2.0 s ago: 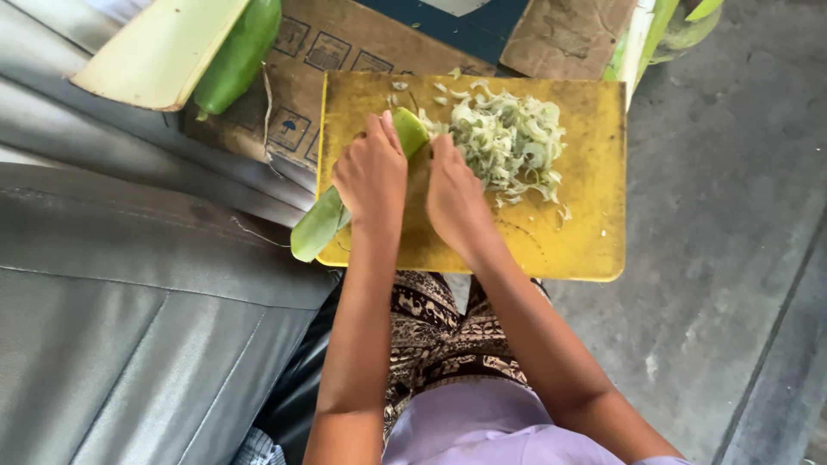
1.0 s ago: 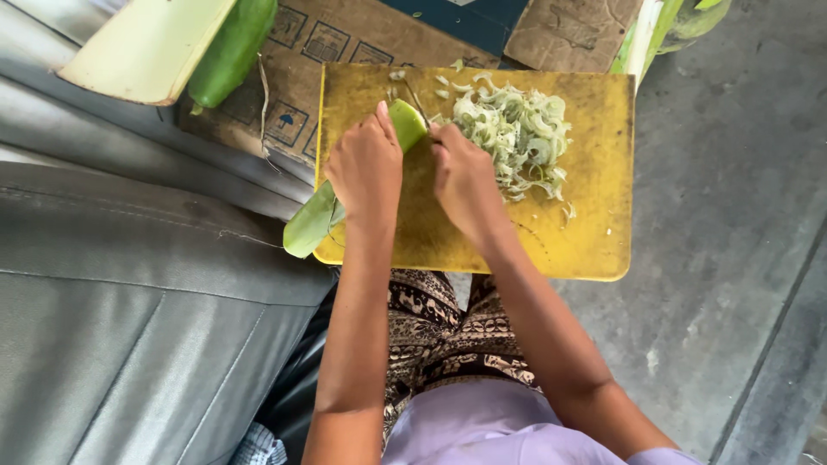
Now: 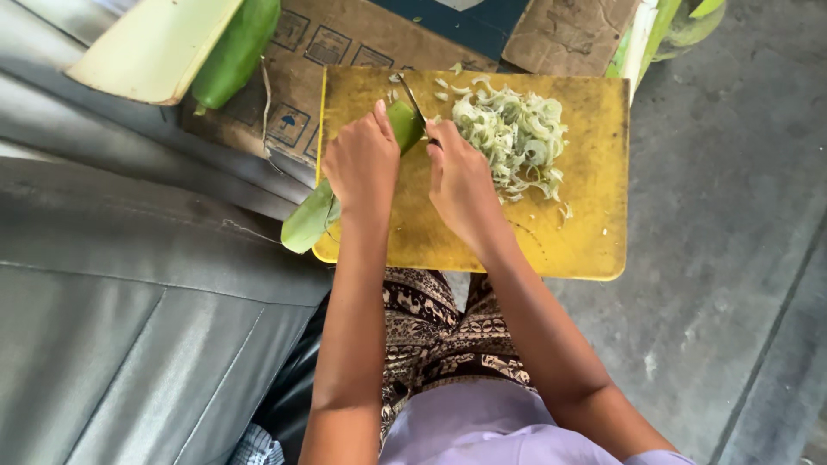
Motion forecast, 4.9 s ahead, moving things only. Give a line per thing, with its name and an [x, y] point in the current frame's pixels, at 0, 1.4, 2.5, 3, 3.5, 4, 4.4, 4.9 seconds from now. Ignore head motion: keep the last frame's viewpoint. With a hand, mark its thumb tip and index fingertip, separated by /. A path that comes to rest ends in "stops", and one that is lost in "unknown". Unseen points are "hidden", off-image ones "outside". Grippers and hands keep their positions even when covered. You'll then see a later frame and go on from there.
small dark kitchen knife: [423, 121] [439, 166] [435, 165] [413, 118] [437, 160] [408, 110] [426, 151] [420, 126]
left hand: [379, 104]/[376, 142] [368, 108]/[362, 124] [359, 108]/[356, 126] [365, 111]/[359, 127] [361, 107]/[358, 126] stops
right hand: [434, 150]/[431, 128] [448, 197]/[453, 172] [445, 200]/[448, 176] [421, 146]/[421, 123] [447, 199]/[448, 171] [417, 162]/[417, 133] [437, 202]/[436, 172] [429, 164]/[430, 142]

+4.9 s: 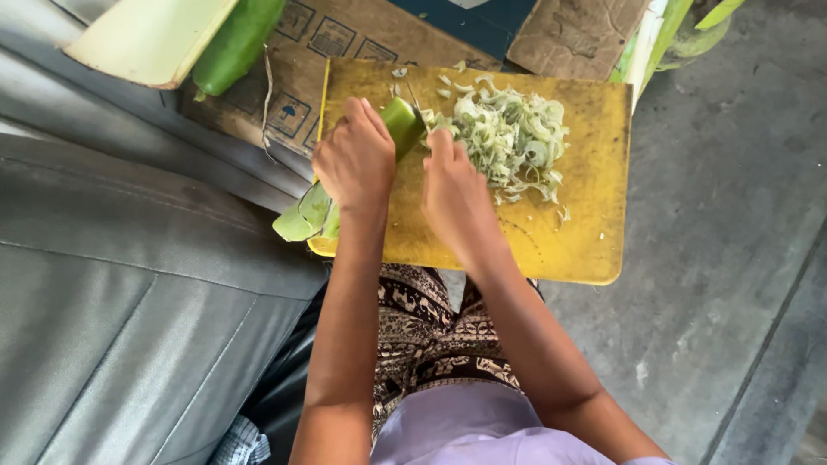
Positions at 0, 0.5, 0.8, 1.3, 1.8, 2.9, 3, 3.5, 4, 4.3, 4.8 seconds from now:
small dark kitchen knife: [425, 127] [440, 154] [432, 132] [442, 162] [419, 110] [444, 159] [437, 147] [439, 140] [429, 124] [445, 159] [436, 158]
right hand: [433, 165]/[435, 143] [450, 193]/[449, 163] [447, 172]/[442, 145] [450, 201]/[454, 173] [430, 164]/[430, 134] [454, 194]/[453, 168] [448, 184]/[448, 159] [453, 170]/[451, 151] [442, 148]/[439, 142] [457, 186]/[458, 176] [449, 200]/[448, 170]

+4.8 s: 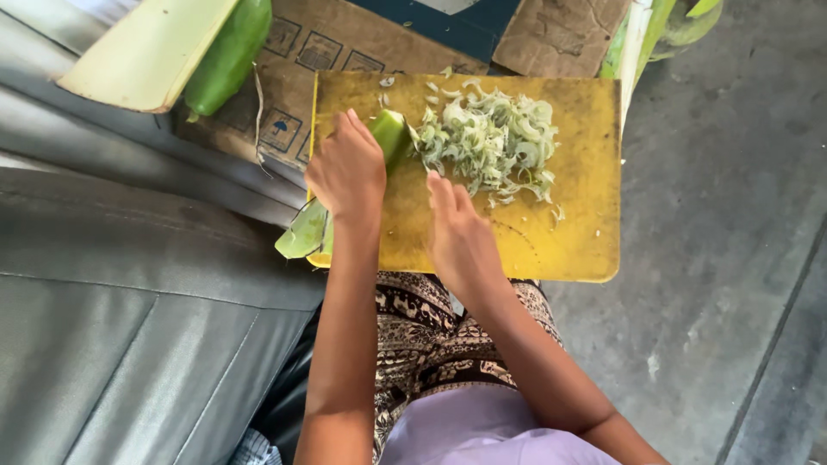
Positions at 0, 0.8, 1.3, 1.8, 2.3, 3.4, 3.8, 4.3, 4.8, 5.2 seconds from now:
small dark kitchen knife: [425, 165] [425, 159] [430, 149] [419, 155] [433, 145] [420, 153] [409, 128] [419, 147] [443, 170] [414, 144]
left hand: [352, 113]/[351, 134] [353, 114]/[353, 137] [393, 128]/[368, 126] [376, 119]/[360, 128] [375, 121]/[359, 128] [370, 120]/[358, 128] [368, 119]/[357, 129] [369, 119]/[357, 126] [365, 116]/[356, 127] [365, 111]/[355, 126]
right hand: [440, 205]/[437, 176] [439, 192]/[435, 165] [445, 178]/[440, 154] [432, 204]/[430, 169] [446, 179]/[443, 158] [432, 191]/[428, 162] [421, 169]/[419, 139] [437, 186]/[430, 161] [454, 203]/[453, 178] [428, 189]/[423, 152]

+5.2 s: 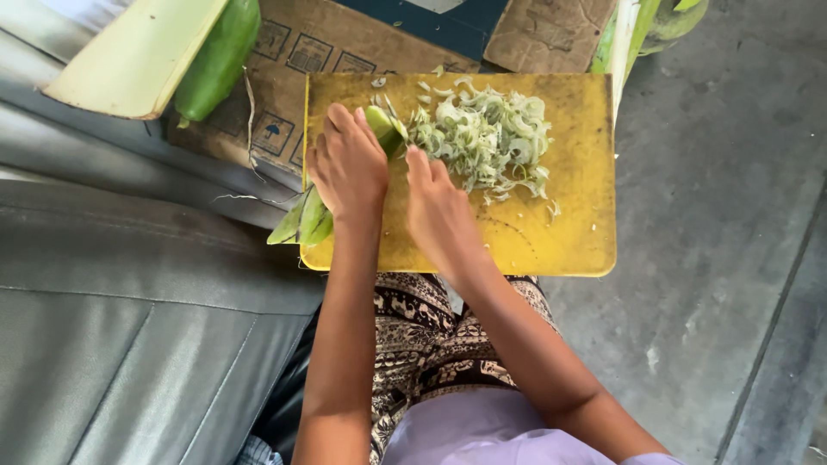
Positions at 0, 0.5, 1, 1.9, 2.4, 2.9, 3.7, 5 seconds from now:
small dark kitchen knife: [407, 142] [418, 156] [423, 144] [408, 135] [419, 162] [413, 156] [412, 144] [420, 143]
left hand: [356, 110]/[346, 126] [360, 114]/[348, 115] [360, 116]/[351, 125] [358, 117]/[349, 127] [373, 127]/[362, 137] [372, 125]/[362, 136] [370, 123]/[360, 135] [366, 123]/[355, 134]
right hand: [423, 187]/[416, 150] [434, 202]/[424, 161] [445, 182]/[433, 153] [422, 173]/[415, 149] [433, 197]/[429, 172] [422, 195]/[421, 165] [423, 178]/[421, 156] [434, 163]/[429, 150]

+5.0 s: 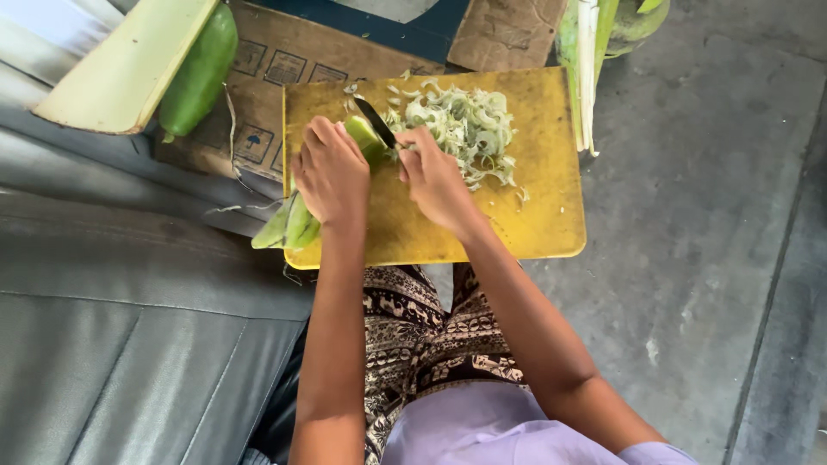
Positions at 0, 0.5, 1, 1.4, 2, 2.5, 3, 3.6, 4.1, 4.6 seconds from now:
green banana stem piece: [324, 183] [323, 180] [321, 178] [321, 180] [321, 175] [322, 178] [320, 170] stops
small dark kitchen knife: [388, 137] [407, 169] [382, 135] [407, 167] [411, 164] [390, 145] [413, 123] [402, 135] [381, 119] [401, 130]
left hand: [336, 122]/[327, 133] [335, 119]/[329, 131] [336, 119]/[329, 129] [332, 118]/[325, 129] [376, 161]/[340, 120] [375, 172]/[340, 128] [376, 163]/[324, 127] [366, 138]/[328, 118] [368, 139]/[326, 120] [363, 127]/[329, 123]
right hand: [402, 155]/[398, 144] [418, 197]/[418, 180] [392, 157]/[396, 154] [415, 184]/[419, 183] [420, 188]/[422, 172] [407, 173]/[406, 161] [435, 149]/[434, 132] [422, 165]/[425, 150] [397, 144]/[400, 134] [420, 157]/[423, 145]

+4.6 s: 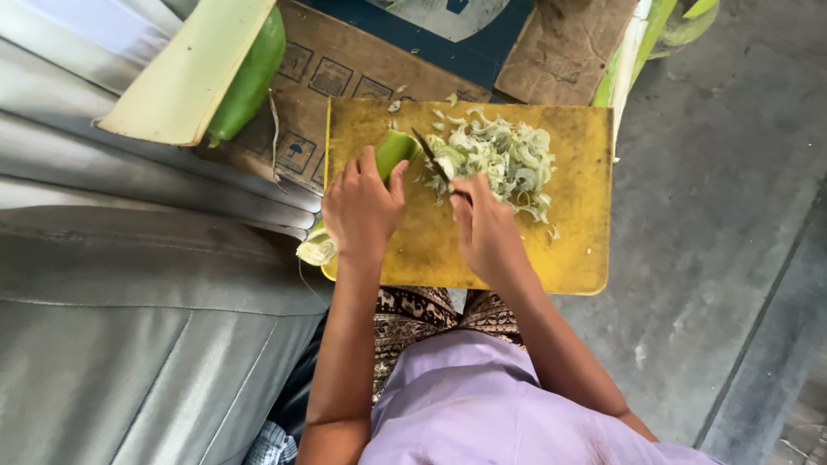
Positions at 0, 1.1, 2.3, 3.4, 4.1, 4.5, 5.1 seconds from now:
small dark kitchen knife: [439, 172] [437, 177] [416, 151] [449, 172] [433, 166] [447, 201] [425, 165]
left hand: [402, 162]/[368, 152] [404, 160]/[367, 167] [380, 147]/[369, 169] [382, 149]/[371, 181] [382, 156]/[378, 177] stops
right hand: [455, 201]/[458, 187] [449, 202]/[454, 185] [436, 196]/[429, 176] [467, 197]/[463, 183] [449, 190]/[445, 174] [458, 226]/[467, 226] [441, 191]/[449, 201]

